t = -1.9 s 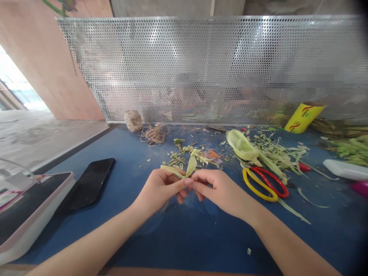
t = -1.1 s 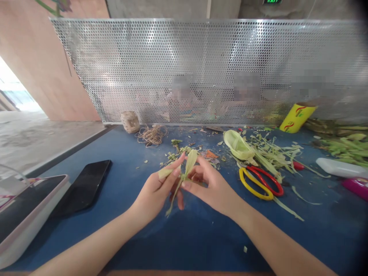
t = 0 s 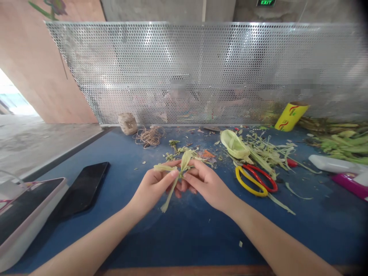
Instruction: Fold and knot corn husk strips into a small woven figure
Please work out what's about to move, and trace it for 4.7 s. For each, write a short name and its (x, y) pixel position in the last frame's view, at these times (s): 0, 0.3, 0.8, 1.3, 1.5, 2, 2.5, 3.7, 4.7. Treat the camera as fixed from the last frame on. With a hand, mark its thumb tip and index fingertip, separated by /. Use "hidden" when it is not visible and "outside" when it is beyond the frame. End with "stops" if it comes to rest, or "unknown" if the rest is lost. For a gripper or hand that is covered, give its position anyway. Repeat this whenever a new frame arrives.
knotted corn husk figure: (181, 173) (179, 171) (176, 176) (186, 181) (187, 184) (184, 179) (188, 178) (183, 178) (176, 169)
left hand: (182, 171)/(185, 163) (185, 178)/(181, 174) (185, 180)/(181, 184) (191, 185)/(186, 191) (193, 189)/(187, 198) (187, 189)/(175, 156) (185, 188)/(170, 154) (186, 179)/(189, 182) (178, 169)/(181, 164)
right hand: (183, 174)/(179, 170) (186, 177)/(188, 170) (189, 179)/(193, 176) (184, 177)/(191, 180) (185, 177)/(192, 182) (183, 181)/(178, 175) (183, 187)/(184, 188) (185, 173)/(188, 182) (193, 175)/(184, 173)

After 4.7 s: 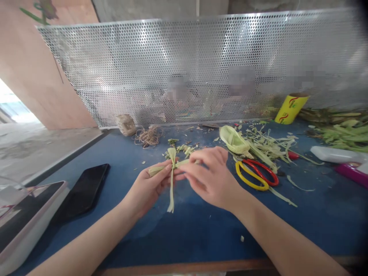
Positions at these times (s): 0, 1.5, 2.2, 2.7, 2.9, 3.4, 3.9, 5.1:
knotted corn husk figure: (173, 166) (169, 169) (172, 165) (174, 169) (175, 170) (176, 174) (183, 173) (182, 178)
left hand: (176, 167)/(179, 162) (168, 166)/(166, 158) (175, 167)/(179, 164) (180, 172)/(174, 185) (181, 173)/(180, 169) (183, 180)/(186, 175) (185, 181)/(186, 176) (185, 182)/(185, 186)
right hand: (190, 172)/(181, 170) (176, 182)/(172, 186) (183, 173)/(180, 174) (186, 169)/(184, 170) (185, 169)/(187, 167) (185, 180)/(184, 184) (187, 172)/(186, 176) (188, 182)/(190, 181)

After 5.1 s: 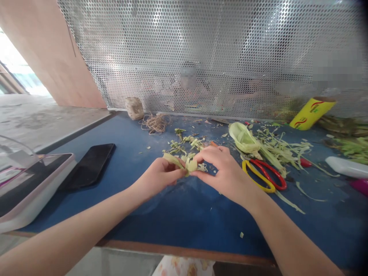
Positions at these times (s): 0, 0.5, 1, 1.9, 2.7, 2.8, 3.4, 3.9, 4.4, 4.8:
knotted corn husk figure: (187, 166) (182, 165) (187, 176) (186, 176) (185, 170) (186, 169) (188, 162) (189, 162) stops
left hand: (190, 171)/(189, 175) (193, 178)/(190, 182) (193, 181)/(186, 194) (185, 178)/(195, 180) (187, 178)/(198, 170) (187, 180)/(200, 168) (186, 167)/(187, 145) (184, 172)/(182, 140) (185, 169)/(182, 139) (183, 167)/(171, 127)
right hand: (193, 171)/(195, 171) (193, 171)/(183, 172) (189, 172)/(184, 168) (195, 180)/(184, 176) (194, 171)/(191, 175) (195, 170)/(191, 174) (197, 166)/(196, 169) (196, 169)/(198, 166) (193, 169)/(197, 166) (197, 167)/(199, 176)

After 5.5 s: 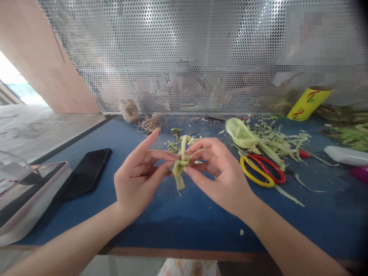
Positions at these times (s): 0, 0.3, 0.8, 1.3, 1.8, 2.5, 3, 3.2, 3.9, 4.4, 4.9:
knotted corn husk figure: (181, 163) (174, 160) (182, 154) (180, 161) (181, 165) (188, 167) (188, 175) (182, 172) (180, 165) (175, 159) (174, 157)
left hand: (170, 163)/(158, 129) (166, 154)/(157, 130) (164, 147)/(158, 128) (172, 156)/(166, 134) (170, 156)/(167, 141) (181, 168)/(185, 157) (194, 180)/(189, 183) (188, 169)/(188, 175) (184, 169)/(183, 172) (184, 167)/(180, 159) (180, 163)/(175, 160)
right hand: (188, 171)/(191, 156) (183, 171)/(183, 158) (197, 157)/(204, 166) (190, 164)/(191, 162) (188, 169)/(189, 163) (186, 163)/(193, 168) (187, 159)/(193, 161) (189, 155)/(190, 154) (191, 165)/(197, 170) (180, 173)/(183, 183) (180, 174)/(186, 181)

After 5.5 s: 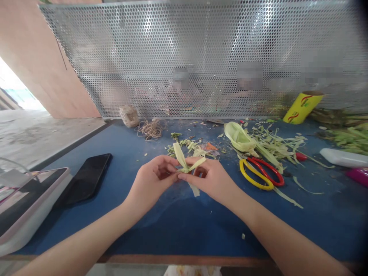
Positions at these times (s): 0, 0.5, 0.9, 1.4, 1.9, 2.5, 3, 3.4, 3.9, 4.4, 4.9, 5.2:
left hand: (184, 174)/(178, 167) (186, 177)/(169, 166) (179, 167)/(179, 174) (187, 178)/(186, 183) (184, 173)/(179, 181) (187, 178)/(188, 182) (189, 178)/(191, 162) (182, 175)/(180, 169) (177, 178)/(194, 182) (179, 177)/(192, 170) (187, 174)/(190, 171) (186, 172)/(180, 172)
right hand: (179, 178)/(177, 170) (185, 168)/(186, 169) (178, 180)/(183, 183) (183, 178)/(185, 174) (191, 159)/(186, 161) (188, 166)/(188, 166) (187, 167)/(188, 166) (187, 168)/(185, 167) (187, 171)/(189, 172) (185, 171)/(191, 172) (186, 165)/(189, 169) (185, 167)/(192, 169)

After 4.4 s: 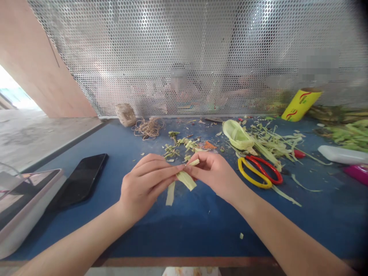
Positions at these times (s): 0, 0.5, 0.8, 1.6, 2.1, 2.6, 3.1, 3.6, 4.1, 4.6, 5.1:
knotted corn husk figure: (181, 173) (181, 171) (179, 173) (180, 178) (179, 177) (173, 172) (171, 166) (177, 177) (184, 164) (186, 174) (188, 170)
left hand: (176, 177)/(189, 171) (184, 175)/(187, 171) (182, 172)/(177, 172) (187, 180)/(186, 177) (187, 176)/(185, 178) (176, 163)/(183, 165) (169, 156)/(179, 154) (178, 165)/(184, 168) (179, 164)/(181, 162) (187, 180)/(181, 187) (191, 188)/(179, 197)
right hand: (182, 171)/(188, 172) (182, 165)/(186, 169) (181, 167)/(189, 169) (187, 166)/(195, 173) (185, 165)/(192, 172) (188, 161)/(185, 161) (186, 166)/(177, 156) (172, 184)/(169, 176) (181, 172)/(179, 170) (197, 170)/(183, 176) (185, 167)/(184, 168)

